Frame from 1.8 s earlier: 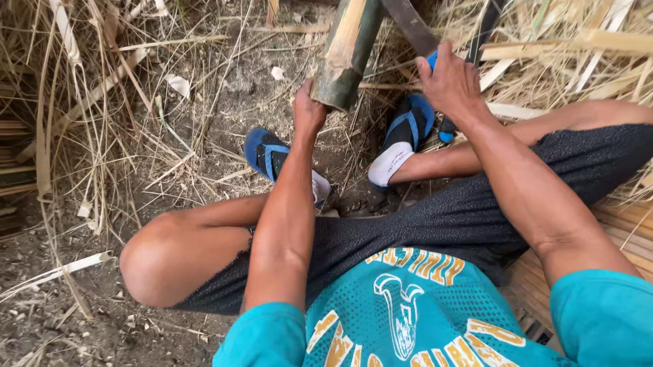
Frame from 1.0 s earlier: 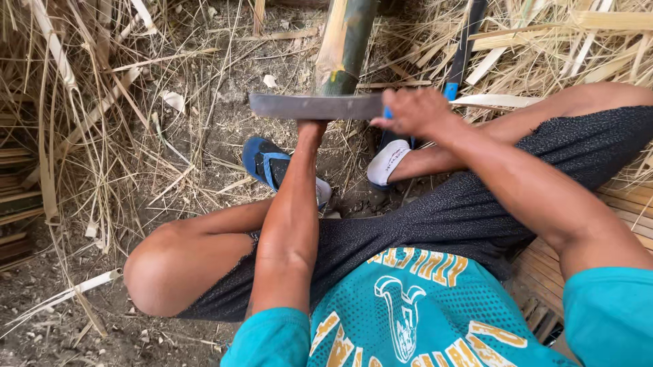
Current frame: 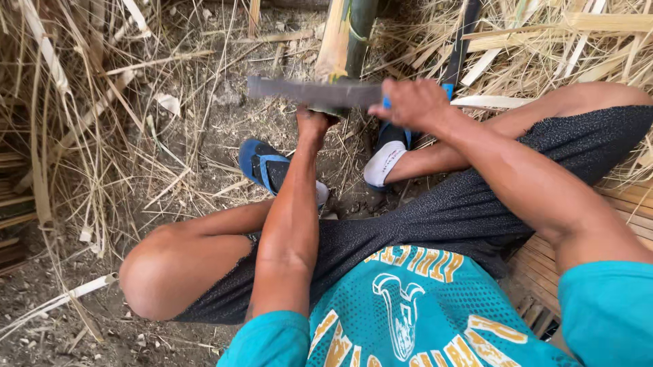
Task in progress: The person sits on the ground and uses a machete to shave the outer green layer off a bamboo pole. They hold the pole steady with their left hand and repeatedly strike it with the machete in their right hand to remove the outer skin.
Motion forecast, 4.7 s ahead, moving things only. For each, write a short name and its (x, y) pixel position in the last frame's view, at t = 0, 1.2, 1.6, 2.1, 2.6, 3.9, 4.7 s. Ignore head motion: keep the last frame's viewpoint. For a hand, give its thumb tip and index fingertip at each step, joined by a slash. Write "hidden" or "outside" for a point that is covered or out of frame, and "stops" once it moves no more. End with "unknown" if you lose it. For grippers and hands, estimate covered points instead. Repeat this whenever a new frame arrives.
green bamboo pole: (344, 51) (345, 57) (344, 52) (340, 48) (340, 45) (328, 21) (324, 16)
machete with blue handle: (332, 95) (341, 80) (326, 110) (332, 80) (363, 25) (331, 51) (333, 63)
left hand: (330, 91)/(330, 86) (338, 88)/(342, 87) (336, 91)/(343, 86) (334, 85)/(343, 82) (328, 84)/(335, 80) (312, 57)/(316, 58) (311, 58)/(314, 55)
right hand: (377, 83)/(404, 79) (376, 99)/(399, 98) (370, 118)/(396, 106) (375, 101)/(400, 102) (402, 55)/(425, 61) (371, 72)/(397, 72) (371, 75)/(400, 63)

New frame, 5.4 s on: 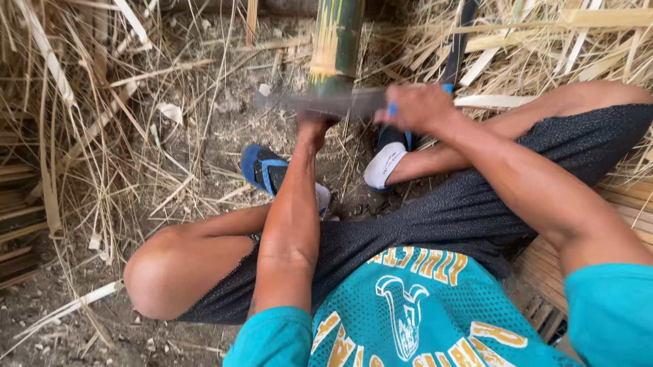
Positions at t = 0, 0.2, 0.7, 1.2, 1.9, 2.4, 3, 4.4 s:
machete with blue handle: (339, 103) (338, 107) (339, 82) (347, 89) (337, 122) (343, 90) (346, 98) (346, 105)
left hand: (323, 85)/(332, 90) (324, 89)/(333, 89) (326, 83)/(333, 83) (327, 92)/(333, 89) (319, 85)/(323, 78) (324, 88)/(325, 81) (321, 92)/(321, 81) (324, 98)/(332, 93)
right hand: (374, 126)/(399, 110) (382, 107)/(407, 103) (375, 110)/(402, 103) (387, 99)/(412, 89) (375, 136)/(398, 116) (381, 112)/(409, 98) (392, 104)/(418, 91) (391, 103)/(418, 92)

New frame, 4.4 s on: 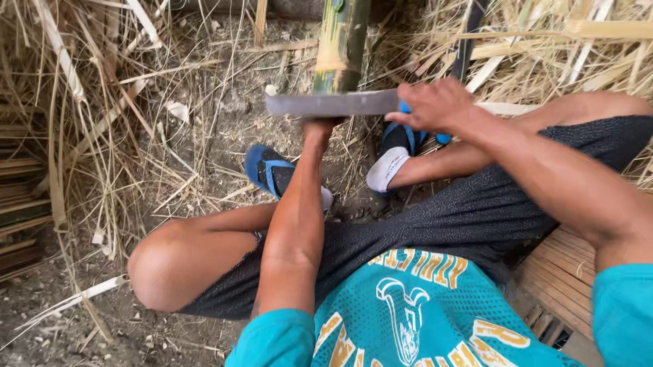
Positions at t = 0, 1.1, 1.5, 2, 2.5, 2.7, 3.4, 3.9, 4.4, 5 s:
machete with blue handle: (349, 104) (352, 73) (419, 27) (356, 106) (349, 79) (365, 67) (364, 55) (366, 45) (359, 64) (349, 80)
left hand: (327, 97)/(336, 92) (336, 103)/(331, 89) (335, 101)/(337, 91) (318, 98)/(327, 95) (332, 107)/(340, 94) (333, 102)/(337, 94) (328, 102)/(323, 82) (330, 101)/(333, 85) (335, 103)/(331, 88) (330, 95)/(334, 91)
right hand: (394, 103)/(422, 93) (382, 107)/(411, 100) (417, 45)/(442, 51) (395, 102)/(423, 96) (385, 110)/(411, 103) (396, 90)/(421, 91) (395, 94)/(422, 90) (392, 86)/(419, 83) (393, 91)/(423, 80) (381, 120)/(410, 111)

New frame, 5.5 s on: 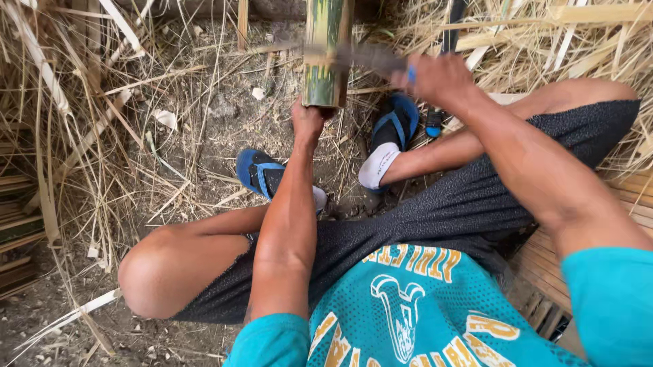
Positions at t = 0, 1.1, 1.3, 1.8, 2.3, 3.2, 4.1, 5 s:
green bamboo pole: (326, 53) (336, 56) (334, 47) (328, 52) (327, 49) (333, 54) (331, 26) (326, 37)
machete with blue handle: (357, 57) (359, 48) (359, 56) (333, 72) (385, 13) (349, 39) (324, 83) (332, 93)
left hand: (328, 98)/(324, 88) (333, 97)/(341, 89) (327, 94)/(332, 88) (319, 97)/(314, 84) (316, 96)/(313, 80) (319, 96)/(313, 79) (322, 97)/(320, 85) (316, 95)/(319, 85)
right hand: (396, 75)/(420, 79) (396, 73)/(422, 76) (405, 79)/(432, 71) (371, 94)/(397, 88) (387, 33)/(416, 37) (392, 59)/(420, 57) (371, 106)/(389, 87) (379, 104)/(402, 82)

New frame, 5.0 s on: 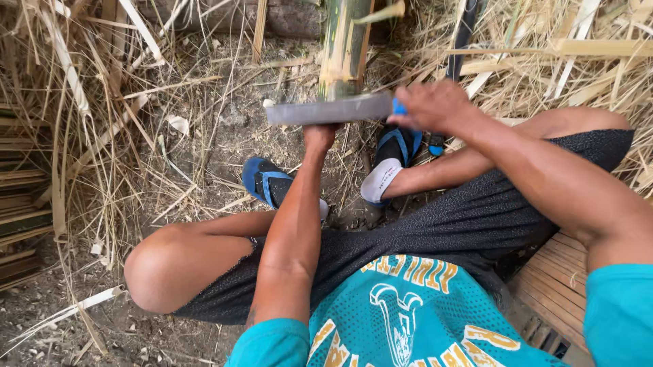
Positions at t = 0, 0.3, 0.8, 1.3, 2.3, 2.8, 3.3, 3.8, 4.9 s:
green bamboo pole: (344, 57) (343, 66) (339, 63) (334, 63) (331, 65) (329, 59) (340, 20) outside (215, 97)
machete with blue handle: (347, 109) (363, 64) (375, 41) (347, 89) (371, 46) (354, 58) (397, 26) (405, 20) (290, 57)
left hand: (331, 110)/(334, 100) (334, 113)/(331, 101) (330, 109)/(331, 95) (331, 111)/(334, 103) (321, 103)/(328, 97) (321, 101)/(329, 94) (323, 64)/(300, 48) (315, 53)/(274, 16) (180, 208)/(169, 197)
right hand: (391, 122)/(414, 103) (398, 94)/(425, 91) (408, 79)/(429, 79) (383, 124)/(406, 111) (387, 88)/(407, 91) (391, 77)/(413, 76) (404, 56)/(394, 82) (406, 57)/(397, 83) (341, 99)/(350, 72)

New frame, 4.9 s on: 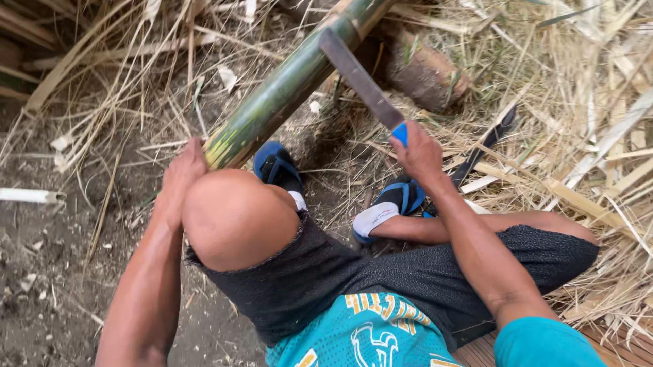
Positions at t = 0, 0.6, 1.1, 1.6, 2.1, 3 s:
green bamboo pole: (291, 84) (261, 96) (254, 105) (258, 103) (256, 110) (259, 105)
machete with blue handle: (369, 90) (371, 53) (394, 68) (386, 69) (378, 70) (290, 123)
left hand: (205, 155)/(200, 141) (227, 171)/(196, 129) (227, 174)/(195, 129) (225, 176)/(193, 130) (227, 178)/(194, 133) (231, 165)/(199, 124)
right hand: (390, 140)/(406, 125) (376, 93)/(397, 92) (383, 74)/(403, 74) (412, 75)/(420, 76) (379, 82)/(400, 76) (360, 111)/(368, 98)

